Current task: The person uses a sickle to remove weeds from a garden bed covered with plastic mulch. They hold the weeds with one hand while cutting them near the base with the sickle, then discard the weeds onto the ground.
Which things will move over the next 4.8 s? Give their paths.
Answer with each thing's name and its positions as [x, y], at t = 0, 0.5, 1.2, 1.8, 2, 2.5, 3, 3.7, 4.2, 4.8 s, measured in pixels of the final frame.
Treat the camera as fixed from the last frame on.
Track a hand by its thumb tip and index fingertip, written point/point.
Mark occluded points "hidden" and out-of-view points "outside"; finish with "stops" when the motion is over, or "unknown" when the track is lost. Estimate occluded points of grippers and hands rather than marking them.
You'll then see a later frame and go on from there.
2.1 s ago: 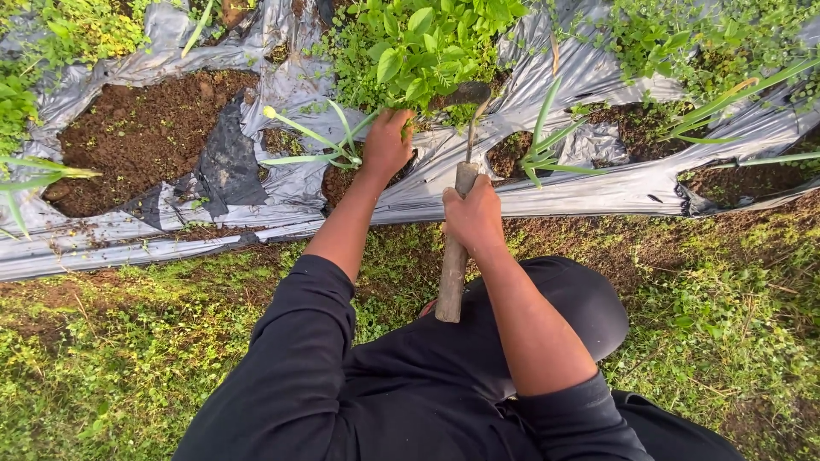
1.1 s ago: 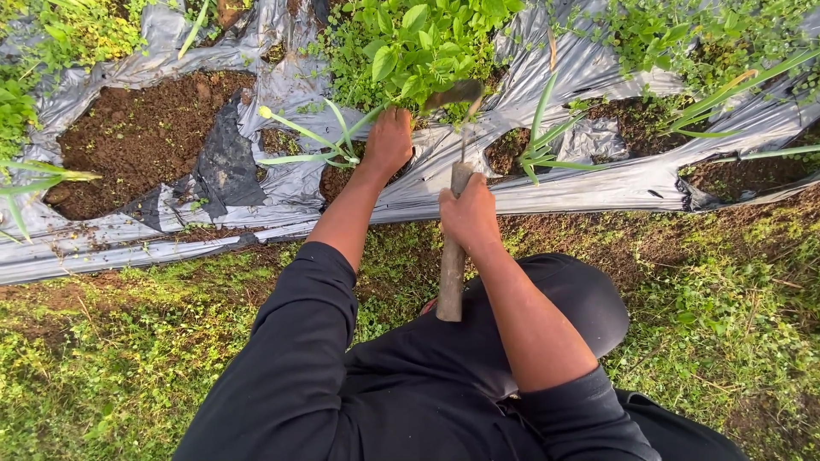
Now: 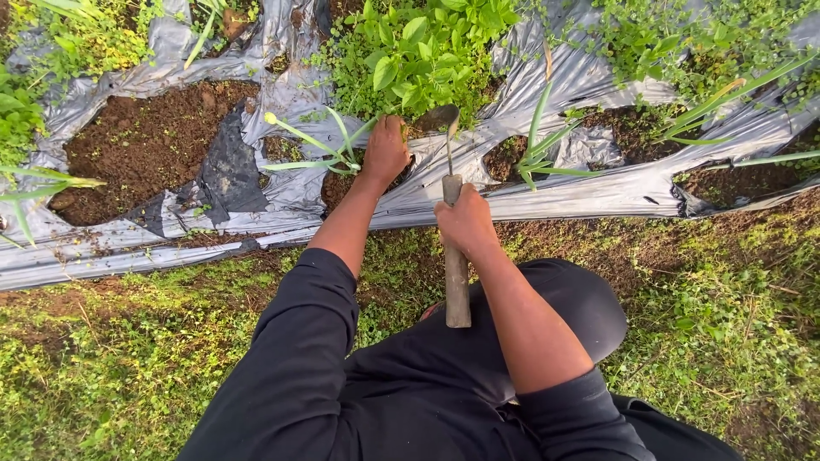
sickle with wooden handle: [452, 188] [465, 178] [468, 178] [450, 179] [451, 182] [478, 176] [532, 163] [507, 173] [502, 174] [501, 177]
small bunch of green weeds: hidden [413, 131] [421, 147] [306, 275] [275, 323] hidden hidden hidden hidden hidden
left hand: [401, 138]/[401, 124] [413, 138]/[413, 124] [414, 154]/[424, 149] [330, 307]/[338, 286] [309, 363]/[323, 332] [429, 194]/[433, 184] [468, 136]/[477, 126] [462, 128]/[470, 112] [462, 128]/[459, 119] [471, 118]/[464, 116]
right hand: [441, 204]/[455, 201] [442, 198]/[463, 197] [448, 192]/[466, 191] [428, 186]/[436, 197] [432, 185]/[439, 197] [459, 178]/[463, 191] [510, 165]/[516, 175] [483, 183]/[500, 187] [475, 187]/[495, 191] [479, 189]/[496, 193]

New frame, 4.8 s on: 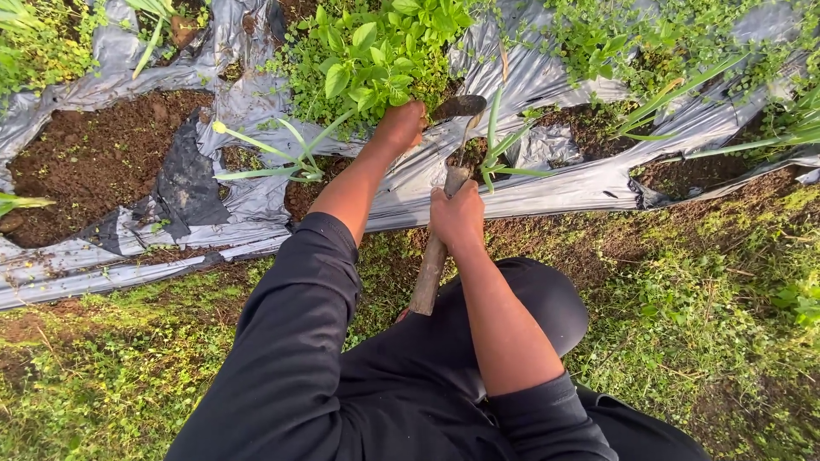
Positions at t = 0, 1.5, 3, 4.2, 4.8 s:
left hand: [429, 120]/[423, 119] [417, 128]/[419, 116] [412, 146]/[416, 111] [406, 144]/[413, 122] [402, 135]/[407, 132]

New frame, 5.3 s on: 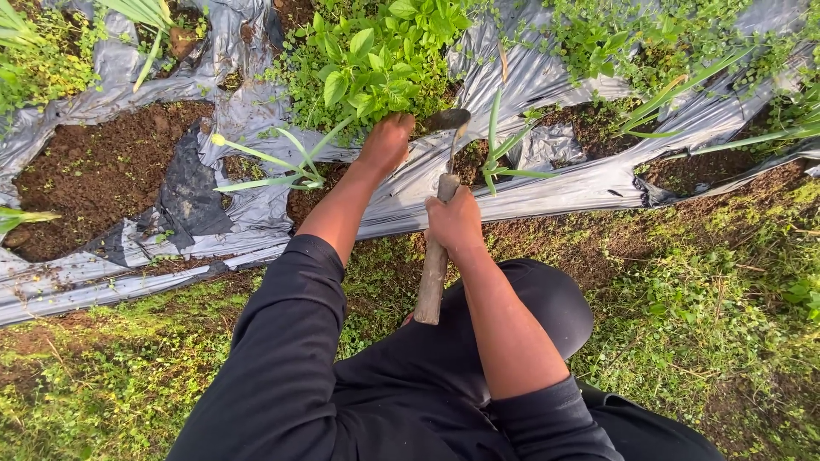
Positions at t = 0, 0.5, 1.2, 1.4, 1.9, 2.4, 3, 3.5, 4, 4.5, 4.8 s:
sickle with wooden handle: [447, 186] [452, 181] [451, 179] [450, 182] [433, 183] [461, 166] [468, 165] [469, 160] stops
small bunch of weeds with soil: hidden [406, 124] [387, 132] [388, 157] [341, 317] hidden hidden hidden hidden hidden hidden
small bunch of green weeds: hidden hidden hidden hidden hidden hidden hidden hidden [436, 97] [413, 82] hidden
left hand: [402, 131]/[407, 130] [399, 130]/[406, 128] [387, 128]/[392, 125] [384, 151]/[390, 148] [347, 320]/[339, 306] [390, 234]/[389, 234] [451, 112]/[446, 94] [449, 121]/[439, 98] [436, 82]/[435, 88] [418, 87]/[422, 81] [433, 87]/[440, 78]
right hand: [428, 201]/[443, 200] [430, 195]/[445, 196] [429, 189]/[442, 194] [431, 191]/[442, 196] [414, 194]/[425, 199] [435, 177]/[470, 164] [449, 172]/[466, 174] [446, 173]/[468, 176] [446, 171]/[464, 173] [450, 170]/[467, 175] [449, 166]/[460, 171]

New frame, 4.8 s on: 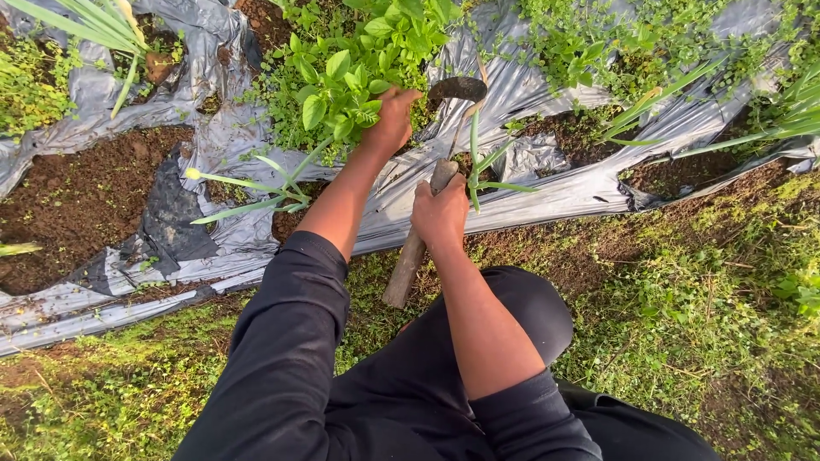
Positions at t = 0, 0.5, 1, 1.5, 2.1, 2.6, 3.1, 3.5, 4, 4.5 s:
left hand: [410, 104]/[417, 94] [421, 122]/[423, 113] [433, 113]/[422, 110] [430, 111]/[423, 105] [413, 87]/[409, 93] [424, 100]/[419, 96] [422, 98]/[417, 96] [428, 102]/[418, 103] [414, 98]/[404, 96] [409, 93]/[409, 94]

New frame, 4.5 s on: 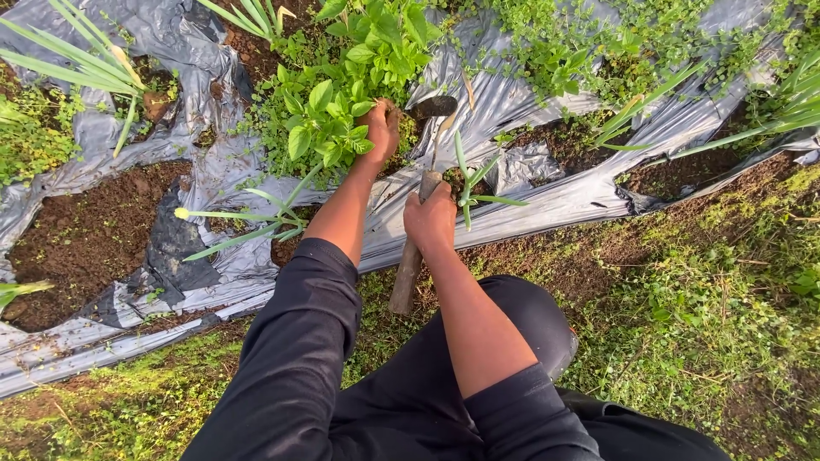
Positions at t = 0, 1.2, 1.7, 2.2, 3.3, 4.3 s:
left hand: [398, 108]/[398, 109] [389, 144]/[390, 133] [413, 129]/[407, 121] [399, 123]/[402, 114] [395, 138]/[383, 108] [385, 107]/[389, 123]

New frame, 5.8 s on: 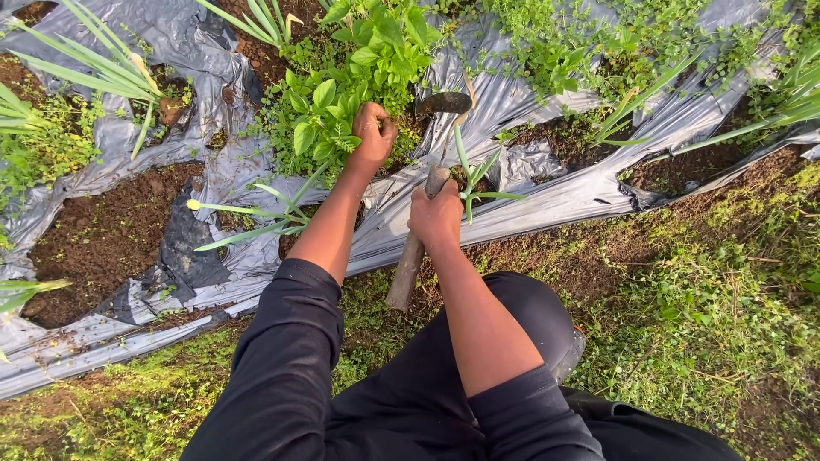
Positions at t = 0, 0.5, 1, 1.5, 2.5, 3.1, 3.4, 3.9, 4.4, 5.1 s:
small bunch of green weeds: [382, 125] [413, 134] hidden hidden hidden hidden hidden hidden hidden hidden
left hand: [393, 119]/[387, 116] [412, 135]/[408, 122] [415, 138]/[410, 134] [413, 123]/[407, 132] [379, 123]/[379, 115] [409, 130]/[402, 117] [397, 132]/[396, 129] [403, 138]/[396, 124] [399, 158]/[388, 135] [396, 145]/[390, 125]

